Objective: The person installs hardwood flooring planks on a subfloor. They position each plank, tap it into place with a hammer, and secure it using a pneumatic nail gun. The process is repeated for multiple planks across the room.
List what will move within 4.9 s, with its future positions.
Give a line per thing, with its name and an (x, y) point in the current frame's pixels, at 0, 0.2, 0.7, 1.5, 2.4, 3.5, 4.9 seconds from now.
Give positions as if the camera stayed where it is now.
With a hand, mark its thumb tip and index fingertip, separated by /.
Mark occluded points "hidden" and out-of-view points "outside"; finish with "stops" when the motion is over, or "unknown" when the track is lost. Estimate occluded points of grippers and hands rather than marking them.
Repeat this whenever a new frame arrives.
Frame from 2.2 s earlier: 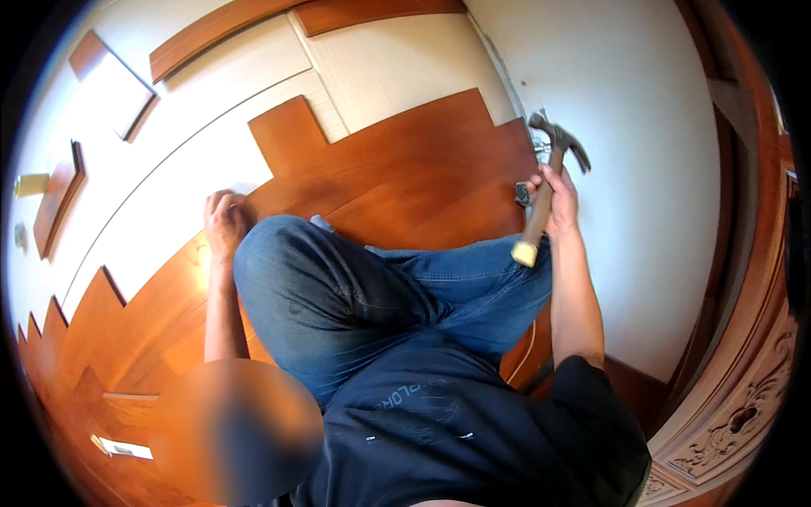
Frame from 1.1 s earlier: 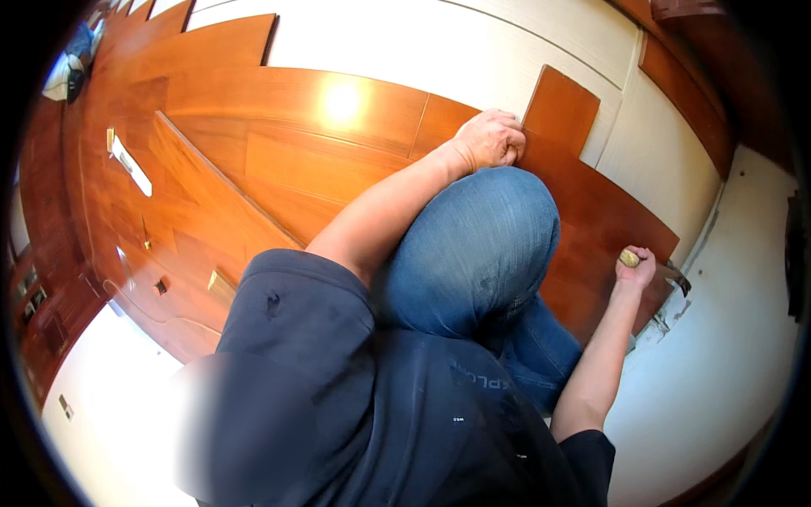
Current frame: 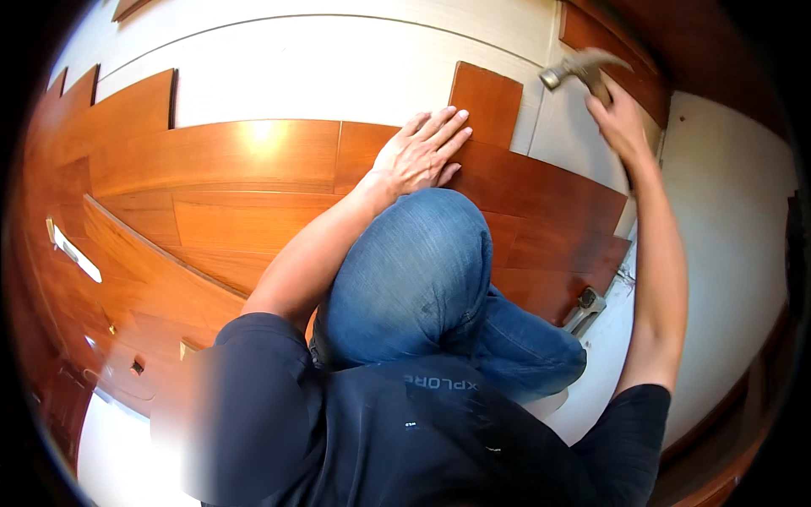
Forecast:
claw hammer with wooden handle: (601, 91) (562, 59) (554, 48) (556, 73) stops
small square wood offcut block: (484, 105) (484, 105) (484, 105) (484, 105) (484, 105) (501, 101) outside
silver pneumatic nail gun: (584, 309) (584, 309) (584, 309) (584, 309) (584, 309) (660, 279) (421, 65)
left hand: (456, 164)/(466, 127) (460, 167)/(474, 133) (460, 167)/(473, 133) (440, 160)/(457, 127) (282, 277)/(269, 250) (508, 68)/(483, 54) (309, 12)/outside
right hand: (590, 107)/(594, 106) (560, 68)/(562, 57) (555, 54)/(551, 39) (546, 171)/(547, 150) (577, 304)/(583, 297) (666, 344)/(668, 285) (459, 97)/(458, 108)

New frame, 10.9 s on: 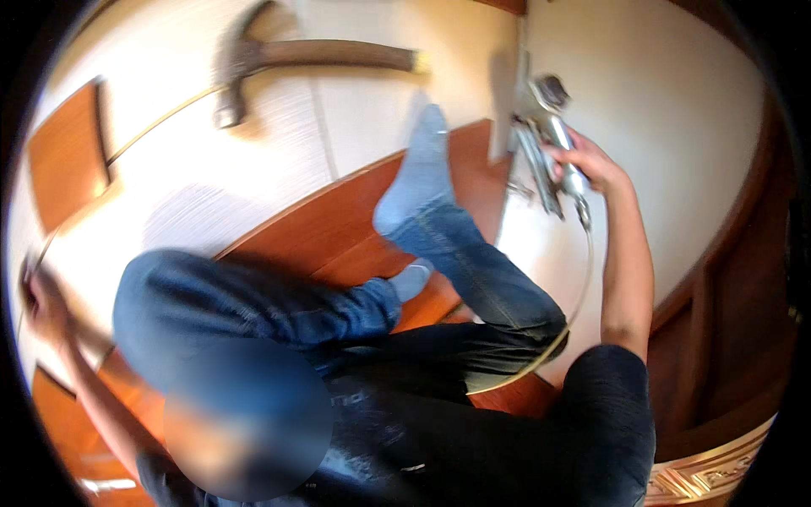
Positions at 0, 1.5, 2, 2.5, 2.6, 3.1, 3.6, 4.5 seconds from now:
claw hammer with wooden handle: (310, 53) (310, 53) (310, 53) (310, 53) (310, 53) outside outside outside
silver pneumatic nail gun: (550, 142) hidden (507, 246) hidden hidden hidden hidden hidden
long reddish hardwood plank: hidden (166, 435) (153, 453) hidden hidden hidden (45, 188) hidden
right hand: (555, 154)/(546, 134) (498, 175)/(493, 166) (548, 181)/(553, 177) (135, 91)/(118, 28) unknown

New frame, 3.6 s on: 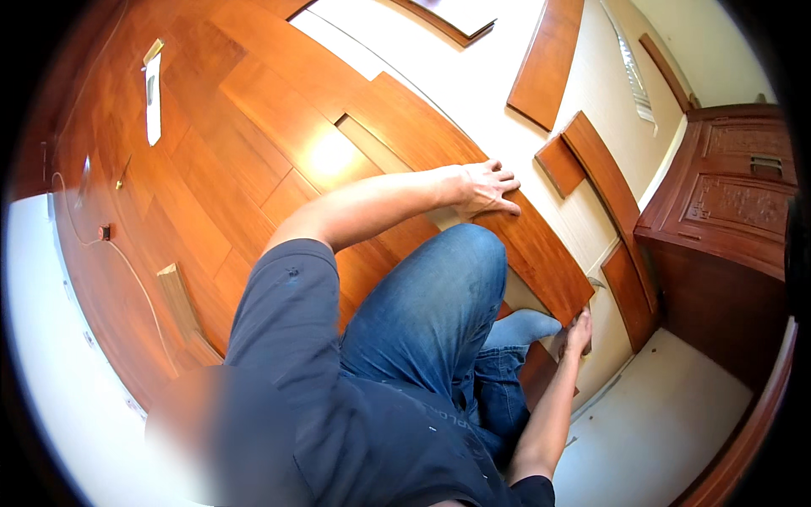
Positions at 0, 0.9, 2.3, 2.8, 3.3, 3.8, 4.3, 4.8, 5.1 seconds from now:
claw hammer with wooden handle: (589, 304) (589, 304) (589, 304) (589, 304) (589, 304) (583, 304) (621, 287) (590, 258) (582, 258)
long reddish hardwood plank: (479, 190) (509, 203) (519, 183) (482, 186) (467, 201) (460, 208) (457, 216) stops
left hand: (475, 223)/(516, 212) (507, 200)/(502, 159) (451, 157)/(458, 167) (452, 179)/(445, 181) (466, 165)/(464, 162) (462, 163)/(460, 160) (451, 165)/(454, 160) (440, 165)/(452, 155) (447, 178)/(456, 164)
right hand: (582, 310)/(584, 306) (614, 301)/(614, 292) (630, 296)/(619, 292) (579, 298)/(579, 300) (562, 307)/(567, 310) (577, 305)/(588, 290) (611, 283)/(622, 276) (574, 257)/(573, 249) (571, 252)/(574, 237)

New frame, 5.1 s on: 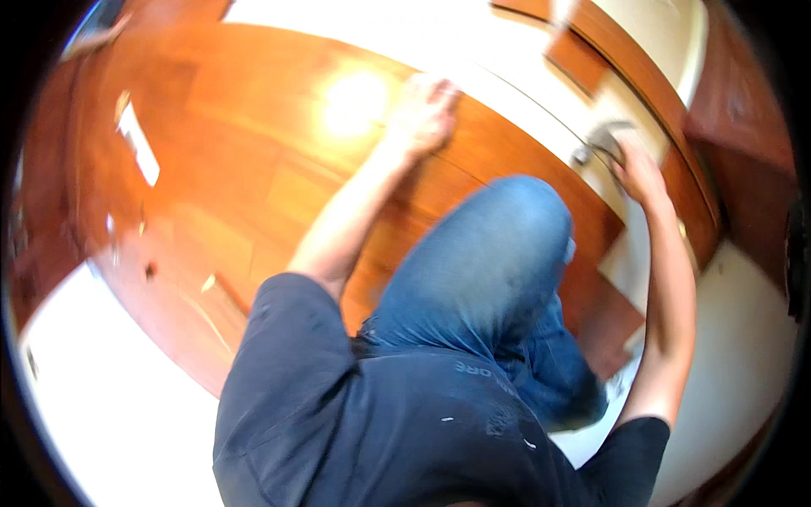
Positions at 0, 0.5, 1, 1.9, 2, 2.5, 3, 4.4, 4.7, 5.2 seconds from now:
claw hammer with wooden handle: (626, 167) (544, 73) (471, 61) (504, 82) (528, 101) (646, 203) (654, 227) (648, 214) (645, 233) (602, 307)
left hand: (447, 107)/(452, 89) (419, 175)/(415, 138) (413, 177)/(415, 146) unknown
right hand: (614, 160)/(614, 143) (544, 80)/(549, 63) (484, 67)/(493, 56) (514, 89)/(524, 78) (535, 108)/(545, 96) (626, 189)/(634, 182) (630, 212)/(635, 206) (625, 202)/(628, 196) (630, 223)/(641, 214) (600, 276)/(606, 278)

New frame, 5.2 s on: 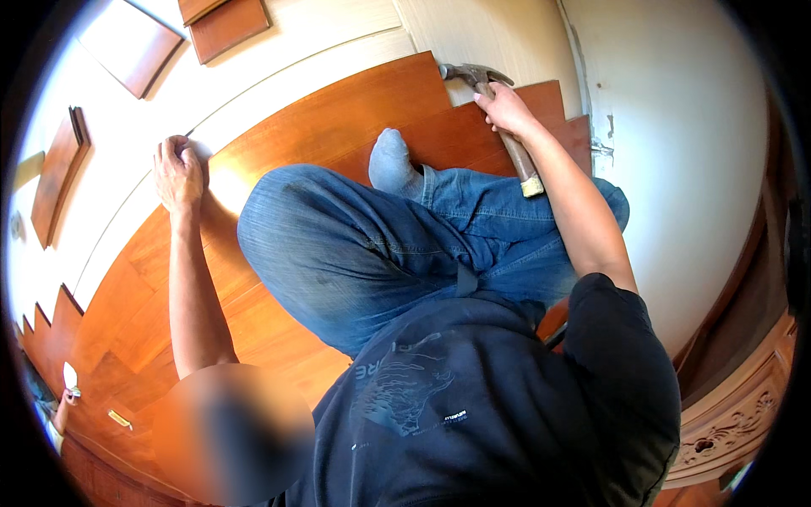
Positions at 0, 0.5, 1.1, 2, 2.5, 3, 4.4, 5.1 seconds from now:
claw hammer with wooden handle: (499, 117) (503, 52) (506, 69) stops
left hand: (182, 152)/(182, 142) (192, 141)/(196, 135) (225, 176)/(214, 161) (265, 218)/(240, 197) (260, 225)/(237, 205) (255, 225)/(235, 204) (242, 277)/(221, 246) (203, 256)/(185, 242)
right hand: (472, 95)/(483, 89) (486, 49)/(486, 31) (429, 78)/(431, 49) (368, 80)/(362, 57) (402, 76)/(408, 58) (335, 105)/(331, 80) (448, 60)/(447, 41) (436, 55)/(436, 32)

